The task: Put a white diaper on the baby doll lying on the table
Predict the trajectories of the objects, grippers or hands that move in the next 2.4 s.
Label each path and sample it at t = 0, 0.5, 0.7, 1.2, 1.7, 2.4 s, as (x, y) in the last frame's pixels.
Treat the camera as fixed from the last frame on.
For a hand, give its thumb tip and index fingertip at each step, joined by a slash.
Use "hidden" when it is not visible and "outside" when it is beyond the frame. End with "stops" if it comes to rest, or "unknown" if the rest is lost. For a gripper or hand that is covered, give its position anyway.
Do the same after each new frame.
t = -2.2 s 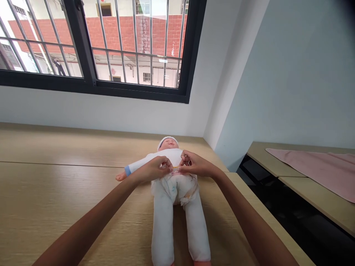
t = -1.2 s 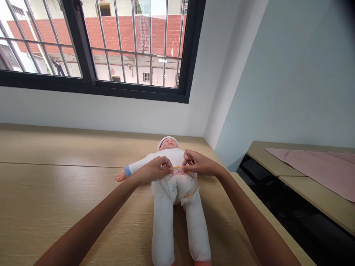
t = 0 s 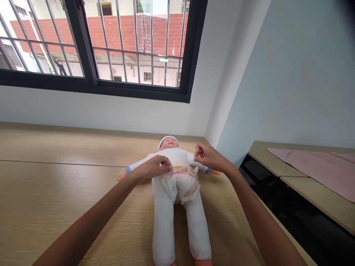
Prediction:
right hand: (195, 159)/(198, 156) (182, 170)/(178, 172) (181, 170)/(180, 172) (182, 170)/(180, 170) (182, 168)/(183, 166) (173, 170)/(180, 172)

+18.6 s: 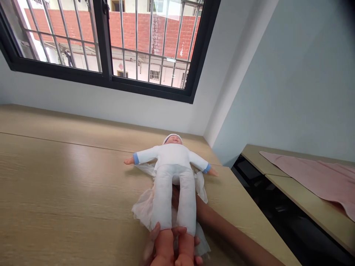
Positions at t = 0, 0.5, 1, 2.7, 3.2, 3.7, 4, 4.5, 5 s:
baby doll in white outfit: hidden hidden (174, 179) (174, 179) (175, 176) (174, 177) (174, 176) (173, 175) (174, 171)
white diaper: (171, 205) (171, 207) (172, 209) (172, 200) (173, 203) (170, 203) (168, 202) (173, 184) (177, 166)

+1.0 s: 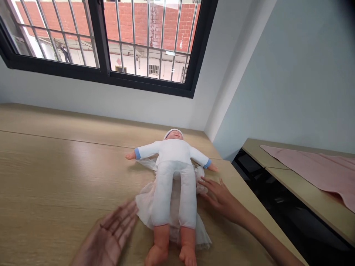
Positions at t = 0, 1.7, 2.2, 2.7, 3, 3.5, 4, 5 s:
baby doll in white outfit: (175, 174) (175, 174) (176, 171) (175, 171) (175, 170) (174, 169) (175, 165) (175, 165)
white diaper: (173, 201) (174, 192) (174, 195) (172, 195) (170, 195) (174, 177) (177, 160) (176, 162)
left hand: (110, 210)/(126, 201) (155, 162)/(158, 158) (173, 194)/(185, 189) (154, 191)/(177, 171) (154, 192)/(178, 170) (161, 190)/(179, 168) unknown
right hand: (203, 194)/(196, 182) (196, 166)/(192, 162) (175, 217)/(176, 218) (186, 226)/(180, 213) (179, 218)/(175, 215) (187, 173)/(183, 178) (193, 144)/(185, 152) (191, 151)/(189, 156)

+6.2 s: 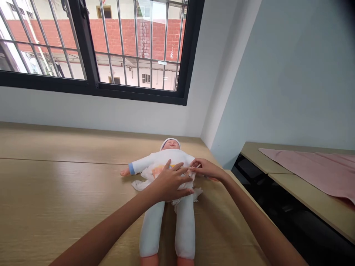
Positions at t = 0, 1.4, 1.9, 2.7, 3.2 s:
left hand: (193, 193)/(194, 181) (190, 191)/(197, 188) (190, 189)/(193, 185) (193, 186)/(192, 178) (194, 191)/(191, 189)
right hand: (190, 170)/(192, 169) (193, 183)/(195, 187) (196, 183)/(196, 184) (193, 176)/(194, 180) (190, 171)/(192, 177)

